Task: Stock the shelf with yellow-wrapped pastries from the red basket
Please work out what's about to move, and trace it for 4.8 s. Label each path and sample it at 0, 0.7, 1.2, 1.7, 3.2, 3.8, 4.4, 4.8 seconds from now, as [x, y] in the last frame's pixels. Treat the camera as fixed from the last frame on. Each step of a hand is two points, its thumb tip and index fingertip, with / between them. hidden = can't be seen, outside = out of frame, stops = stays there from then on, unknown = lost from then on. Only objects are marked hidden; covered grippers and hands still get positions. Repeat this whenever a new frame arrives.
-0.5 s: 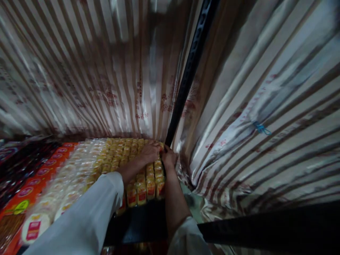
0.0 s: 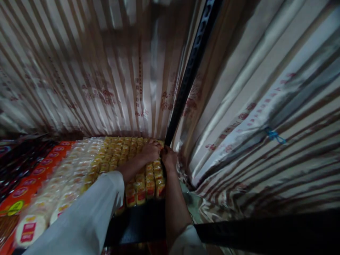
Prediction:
yellow-wrapped pastry: [160, 189] [160, 189] [160, 189] [161, 187] [164, 150] [163, 150] [163, 147] [162, 150]
left hand: [160, 150]/[164, 151] [158, 149]/[161, 146] [159, 162]/[163, 161] [160, 196]/[159, 191] [164, 149]/[164, 148] [161, 147]/[162, 144] [163, 148]/[165, 141] [165, 151]/[169, 146]
right hand: [164, 150]/[163, 145] [166, 149]/[163, 146] [173, 154]/[171, 149] [159, 196]/[166, 184] unknown

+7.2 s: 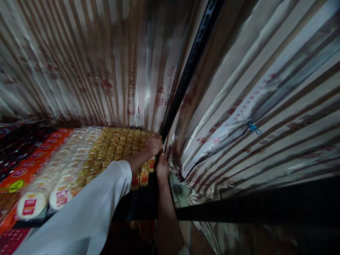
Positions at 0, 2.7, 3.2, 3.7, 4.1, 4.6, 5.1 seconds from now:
yellow-wrapped pastry: hidden hidden [108, 241] [125, 231] [129, 226] [144, 204] [157, 162]

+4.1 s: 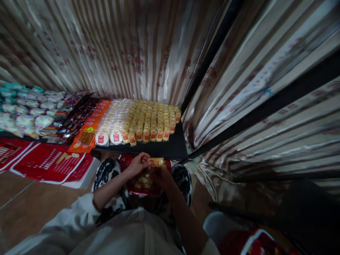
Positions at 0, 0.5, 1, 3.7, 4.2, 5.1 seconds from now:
yellow-wrapped pastry: [157, 162] [168, 152] [179, 126] [179, 119] stops
yellow-wrapped pastry: hidden hidden hidden hidden [144, 167] [156, 157]
left hand: [153, 163]/[150, 158] [163, 155]/[162, 149] [182, 124]/[183, 121] unknown
right hand: [154, 163]/[151, 163] [166, 156]/[165, 159] [182, 135]/[184, 130] unknown

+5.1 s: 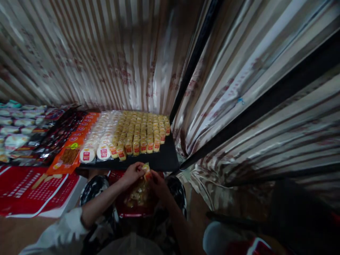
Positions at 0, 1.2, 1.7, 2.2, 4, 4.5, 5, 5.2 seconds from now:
yellow-wrapped pastry: [147, 171] [170, 131] [170, 133] stops
left hand: [147, 171]/[146, 169] [169, 129]/[170, 128] [169, 128]/[171, 126] [167, 161]/[171, 160] unknown
right hand: [147, 178]/[147, 170] [169, 142]/[170, 135] [170, 142]/[168, 137] [165, 162]/[165, 154] unknown

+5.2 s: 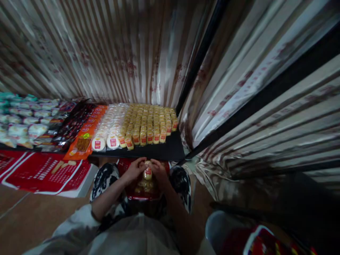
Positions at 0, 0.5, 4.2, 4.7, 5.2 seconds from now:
yellow-wrapped pastry: [148, 170] [162, 144] [176, 127] stops
left hand: [148, 165]/[148, 160] [162, 143]/[161, 138] unknown
right hand: [149, 163]/[150, 161] [165, 156]/[167, 147] unknown

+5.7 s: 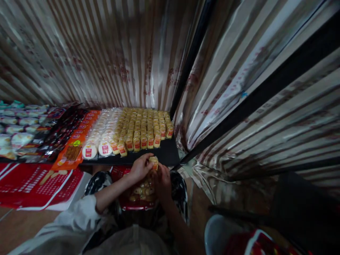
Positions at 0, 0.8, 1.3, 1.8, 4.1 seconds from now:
yellow-wrapped pastry: [153, 164] [169, 135] stops
left hand: [152, 163]/[153, 155] [167, 136]/[168, 134] [167, 141]/[166, 141] unknown
right hand: [156, 171]/[157, 164] [169, 147]/[168, 138] [166, 146]/[163, 140] [167, 144]/[166, 139] [143, 176]/[142, 176]

